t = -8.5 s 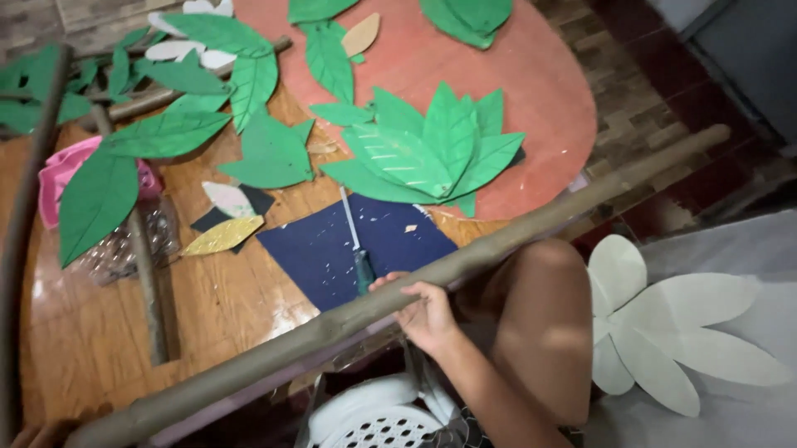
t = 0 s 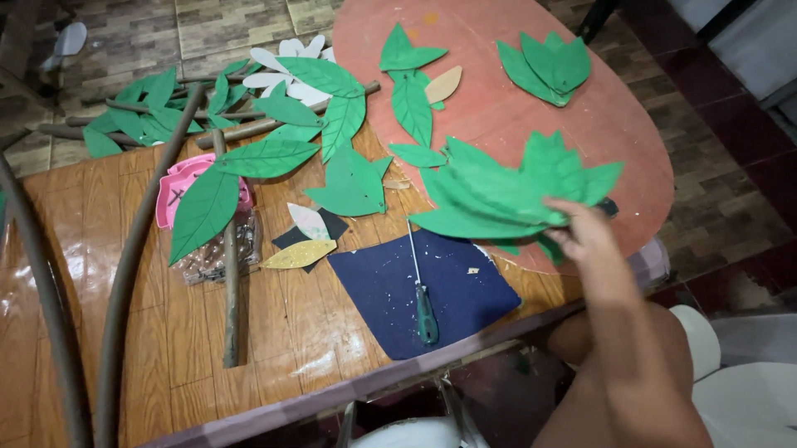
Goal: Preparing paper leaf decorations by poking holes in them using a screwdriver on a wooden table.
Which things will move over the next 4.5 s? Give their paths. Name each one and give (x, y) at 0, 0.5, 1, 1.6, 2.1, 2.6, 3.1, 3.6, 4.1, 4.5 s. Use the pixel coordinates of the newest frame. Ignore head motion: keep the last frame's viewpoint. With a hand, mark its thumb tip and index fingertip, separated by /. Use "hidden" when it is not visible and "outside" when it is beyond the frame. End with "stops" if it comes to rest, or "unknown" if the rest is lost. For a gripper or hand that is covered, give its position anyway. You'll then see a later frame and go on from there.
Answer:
large bunch of green paper leaves with white veins: (517, 193) (352, 329) (142, 356) (156, 350) (135, 373) (153, 369) (186, 334) (199, 346) stops
small bunch of green paper leaves: hidden (532, 194) (524, 188) (531, 192) (528, 188) (415, 256) (130, 344) (138, 365) stops
joined pair of veined green paper leaves: hidden (480, 192) (480, 192) (480, 192) (480, 192) (480, 192) (480, 192) (522, 182) (407, 358) (183, 384)
right hand: (538, 201)/(564, 201) (406, 337)/(411, 293) (511, 205)/(553, 191) (524, 218)/(530, 212) (524, 214)/(526, 214) (454, 303)/(434, 295) (461, 244)/(456, 234) (527, 210)/(534, 207) (464, 370)/(458, 357) (387, 394)/(375, 388)

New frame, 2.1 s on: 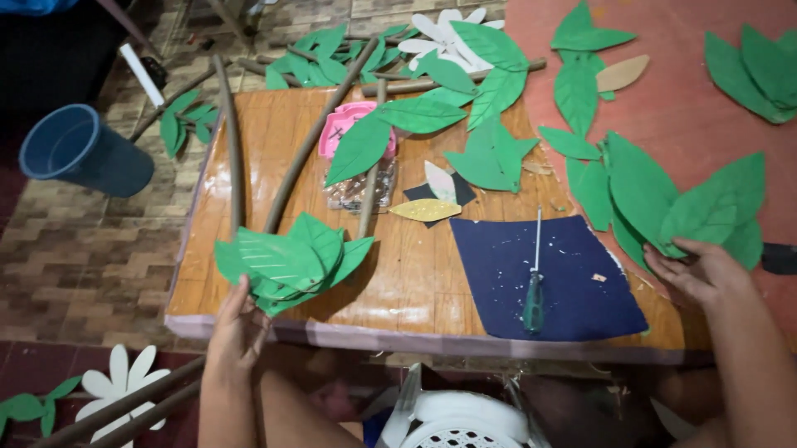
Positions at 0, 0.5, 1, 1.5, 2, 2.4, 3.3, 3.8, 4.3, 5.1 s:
large bunch of green paper leaves with white veins: (293, 264) (311, 264) (316, 252) (331, 264) stops
small bunch of green paper leaves: (691, 212) (553, 241) (276, 246) (280, 264) stops
joined pair of veined green paper leaves: (641, 189) (641, 189) (641, 189) (695, 199) (529, 329) (313, 288) (278, 244) stops
green-handled screwdriver: (536, 275) (536, 275) (536, 275) (536, 275) (536, 275) (536, 275) (553, 245) (641, 248) (752, 207) (772, 187)
plain green paper leaf: (590, 193) (590, 193) (590, 193) (590, 193) (590, 193) (590, 193) (590, 193) (590, 193) (592, 191) (577, 202)
green paper leaf with white back: hidden hidden hidden hidden hidden hidden hidden hidden (744, 179) outside
left hand: (245, 276)/(254, 268) (343, 312)/(312, 291) (313, 302)/(291, 270) (343, 349)/(350, 322) (480, 365)/(505, 334) (339, 311)/(330, 276) (451, 323)/(448, 305) (453, 332)/(453, 313) (596, 217)/(590, 202) (583, 213)/(563, 205)
right hand: (671, 241)/(673, 241) (571, 304)/(551, 289) (594, 248)/(589, 237) (681, 235)/(692, 234) (574, 367)/(569, 353) (495, 357)/(482, 348) (564, 260)/(565, 249) (625, 260)/(650, 244) (707, 210)/(713, 218) (721, 195)/(731, 195)

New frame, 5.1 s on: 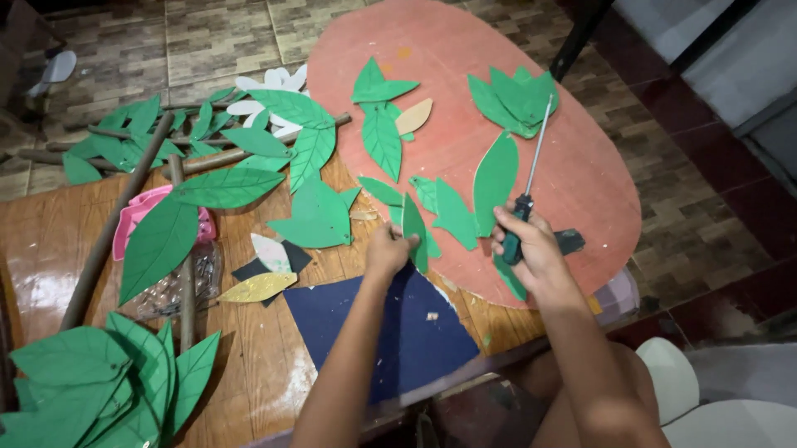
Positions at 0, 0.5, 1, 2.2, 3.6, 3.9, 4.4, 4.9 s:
green-handled screwdriver: (526, 197) (509, 208) (551, 200) (526, 210) (465, 266) (389, 309) (332, 342) (335, 344)
plain green paper leaf: (415, 231) (349, 256) (359, 275) (366, 289) (332, 321) (299, 364) (304, 360) (305, 361)
green paper leaf with white back: (496, 182) (487, 199) (478, 215) stops
plain green paper leaf: (506, 265) (506, 265) (506, 265) (506, 265) (440, 269) (377, 311) (342, 341) (345, 335)
left hand: (417, 243)/(401, 238) (337, 266)/(335, 257) (350, 287)/(344, 274) (358, 306)/(347, 291) (330, 331)/(330, 320) (308, 383)/(273, 349) (322, 394)/(297, 368) (323, 398)/(298, 363)
right hand: (494, 211)/(503, 209) (486, 219)/(499, 219) (525, 206)/(533, 213) (515, 221)/(523, 216) (445, 289)/(466, 279) (379, 330)/(393, 325) (341, 367)/(362, 363) (344, 360)/(365, 363)

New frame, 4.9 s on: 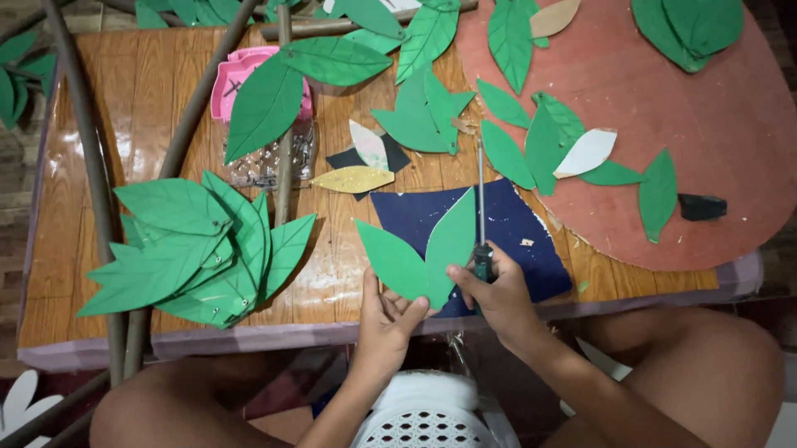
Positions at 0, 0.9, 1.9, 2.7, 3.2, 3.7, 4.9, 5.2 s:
green-handled screwdriver: (482, 246) (477, 251) (486, 241) (477, 238) (473, 241) (465, 242) (464, 236) (464, 235)
plain green paper leaf: (395, 261) (392, 265) (428, 237) stops
plain green paper leaf: (451, 244) (447, 243) (472, 222) (476, 220) (474, 218) (470, 215) stops
left hand: (425, 299)/(398, 260) (432, 298)/(385, 267) (456, 320)/(463, 271) (464, 320)/(468, 270) (463, 321)/(467, 267) (232, 166)/(238, 170) (446, 277)/(440, 276) (460, 275)/(465, 273)
right hand: (450, 268)/(471, 276) (446, 274)/(469, 281) (472, 256)/(491, 272) (471, 257)/(477, 238) (469, 254)/(473, 238) (467, 257)/(468, 240) (469, 253)/(473, 245) (468, 254)/(473, 246)

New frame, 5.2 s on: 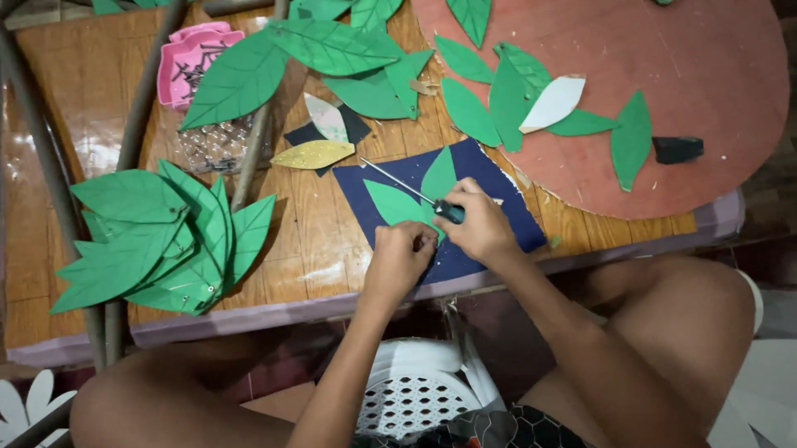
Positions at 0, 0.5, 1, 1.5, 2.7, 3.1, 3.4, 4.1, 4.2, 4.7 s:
green-handled screwdriver: (433, 204) (435, 203) (434, 203) (498, 204) (494, 251) (484, 230) (465, 224) (453, 223) stops
left hand: (431, 244)/(435, 243) (439, 243)/(444, 236) (441, 240)/(441, 238) (443, 242)/(442, 239) (444, 239)/(444, 235) (445, 240)/(443, 233) (442, 240)/(440, 224) stops
right hand: (439, 223)/(444, 214) (439, 223)/(444, 213) (440, 223)/(444, 214) (510, 228)/(508, 196) (520, 270)/(500, 240) (463, 225)/(490, 194) (453, 229)/(480, 206) (458, 233)/(475, 213) (457, 238)/(478, 218) (452, 238)/(471, 213)

